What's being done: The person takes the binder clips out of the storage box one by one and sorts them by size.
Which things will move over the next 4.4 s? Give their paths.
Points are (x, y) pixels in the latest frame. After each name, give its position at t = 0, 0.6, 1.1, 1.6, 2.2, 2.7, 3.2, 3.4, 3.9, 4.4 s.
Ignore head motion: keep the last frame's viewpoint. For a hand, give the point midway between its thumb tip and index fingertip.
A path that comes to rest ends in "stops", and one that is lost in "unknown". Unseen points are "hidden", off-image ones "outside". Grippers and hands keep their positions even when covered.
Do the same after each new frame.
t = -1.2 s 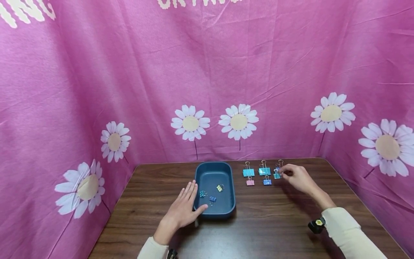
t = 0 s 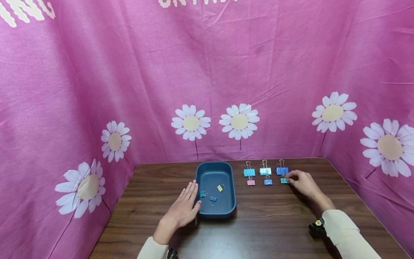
right hand: (293, 180) (294, 181) (296, 181) (295, 178) (276, 167) (250, 164) (230, 170) (224, 171) (210, 184) (210, 202)

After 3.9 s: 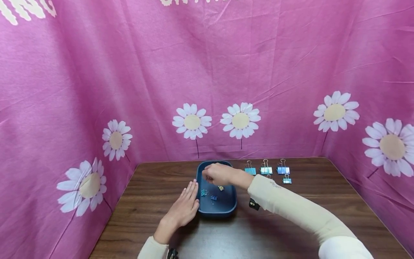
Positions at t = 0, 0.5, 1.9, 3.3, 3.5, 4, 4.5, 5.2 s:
small blue binder clip: (214, 199) hidden (212, 196) (215, 181) (219, 178) (232, 175) (242, 176) (253, 184)
small teal binder clip: (204, 193) hidden (209, 193) (211, 198) stops
right hand: (211, 183) (211, 201) (210, 194) (218, 182) (223, 181) (237, 176) (249, 178) (261, 186)

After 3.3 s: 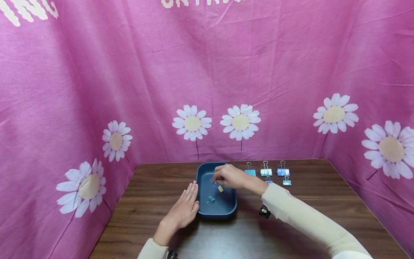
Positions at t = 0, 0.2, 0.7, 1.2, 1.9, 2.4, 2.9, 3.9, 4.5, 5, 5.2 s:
small blue binder clip: (215, 182) (219, 180) (232, 177) (242, 178) (253, 186) (254, 192) (252, 195) stops
right hand: (218, 184) (223, 182) (237, 177) (249, 179) (261, 188) (262, 193) (261, 197) (261, 197) (260, 191) (251, 179) (246, 178)

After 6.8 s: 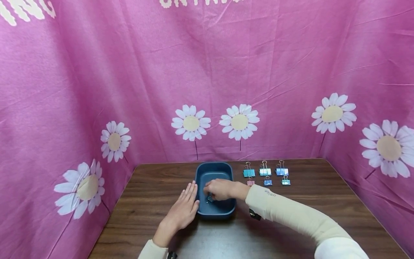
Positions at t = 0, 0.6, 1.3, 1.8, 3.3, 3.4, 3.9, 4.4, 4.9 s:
small teal binder clip: (210, 199) (210, 199) (211, 199) (212, 196) (231, 183) (233, 182) (241, 180) (251, 178) (262, 180)
right hand: (213, 200) (214, 205) (215, 199) (218, 196) (237, 183) (240, 183) (248, 181) (259, 181) (269, 181)

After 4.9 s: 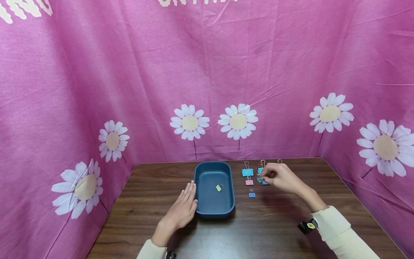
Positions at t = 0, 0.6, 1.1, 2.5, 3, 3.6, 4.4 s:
small teal binder clip: (260, 179) (266, 183) (269, 186) (268, 193) stops
right hand: (267, 180) (275, 184) (278, 187) (277, 194) (277, 194) (278, 187) (253, 173)

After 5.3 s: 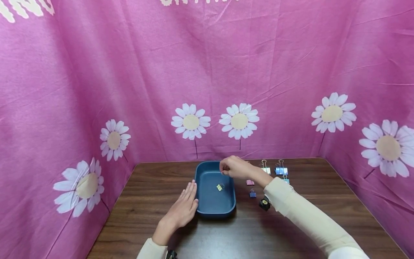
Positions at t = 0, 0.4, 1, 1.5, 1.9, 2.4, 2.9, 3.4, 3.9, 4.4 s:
small yellow binder clip: (219, 188) (219, 188) (219, 189) (220, 189) (217, 187) (217, 186) (218, 185) (219, 182) (225, 177) (233, 173)
right hand: (226, 175) (221, 177) (219, 190) (223, 192) (220, 190) (220, 188) (219, 184) (224, 181) (230, 176) (240, 173)

